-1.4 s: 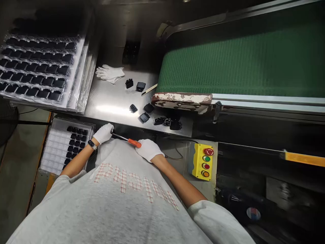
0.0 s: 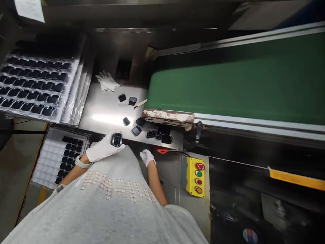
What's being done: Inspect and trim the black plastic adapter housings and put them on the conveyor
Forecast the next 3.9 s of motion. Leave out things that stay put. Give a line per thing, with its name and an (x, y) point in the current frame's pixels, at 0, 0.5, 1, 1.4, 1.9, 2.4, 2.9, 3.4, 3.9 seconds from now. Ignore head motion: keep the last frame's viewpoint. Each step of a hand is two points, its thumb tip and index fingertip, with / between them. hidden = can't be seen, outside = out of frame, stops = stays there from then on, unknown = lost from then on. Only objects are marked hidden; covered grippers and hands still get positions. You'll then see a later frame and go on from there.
black plastic adapter housing: (116, 140) (95, 126) (86, 120) (84, 117) (84, 114) (85, 114) (85, 113) (86, 116) (87, 116)
left hand: (123, 147)/(120, 133) (103, 139)/(102, 116) (91, 136)/(95, 110) (91, 131)/(92, 106) (90, 125)/(89, 104) (86, 120)/(89, 105) (77, 122)/(91, 102) (80, 128)/(87, 104) (84, 127)/(91, 104)
right hand: (141, 142)/(140, 142) (97, 121)/(107, 135) (84, 110)/(94, 126) (81, 109)/(90, 122) (81, 107)/(90, 121) (86, 112)/(84, 107) (90, 112)/(88, 101) (93, 112)/(89, 105) (92, 110)/(91, 106)

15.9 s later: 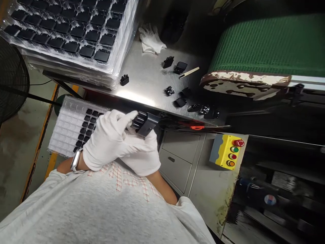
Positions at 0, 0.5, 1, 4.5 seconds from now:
black plastic adapter housing: (145, 123) (140, 117) (114, 120) (97, 143)
left hand: (150, 143)/(136, 112) (144, 136)/(132, 109) (116, 128)/(113, 110) (94, 137)/(96, 142)

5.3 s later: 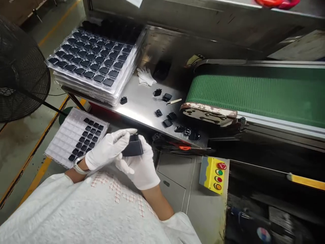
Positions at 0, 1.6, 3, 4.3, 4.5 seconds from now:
black plastic adapter housing: (132, 146) (136, 171) (127, 184) (129, 180) (133, 176)
left hand: (130, 135)/(136, 132) (137, 202)/(138, 147) (135, 199)/(134, 161) (133, 176)/(133, 163) (134, 176)/(134, 162)
right hand: (140, 134)/(122, 154) (143, 155)/(122, 161) (126, 173)/(118, 170) unknown

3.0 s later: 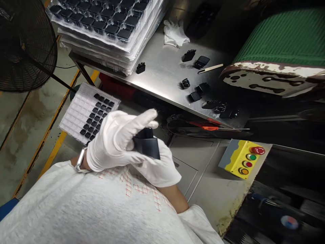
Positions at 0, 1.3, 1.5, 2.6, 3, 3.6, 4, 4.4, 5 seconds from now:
black plastic adapter housing: (147, 144) (147, 143) (152, 140) (165, 140) (163, 111) (170, 118) (172, 122) (165, 129) (98, 128)
left hand: (158, 159)/(161, 114) (152, 140)/(154, 125) (154, 139)/(154, 125) (182, 152)/(180, 123) (171, 112)/(177, 99) unknown

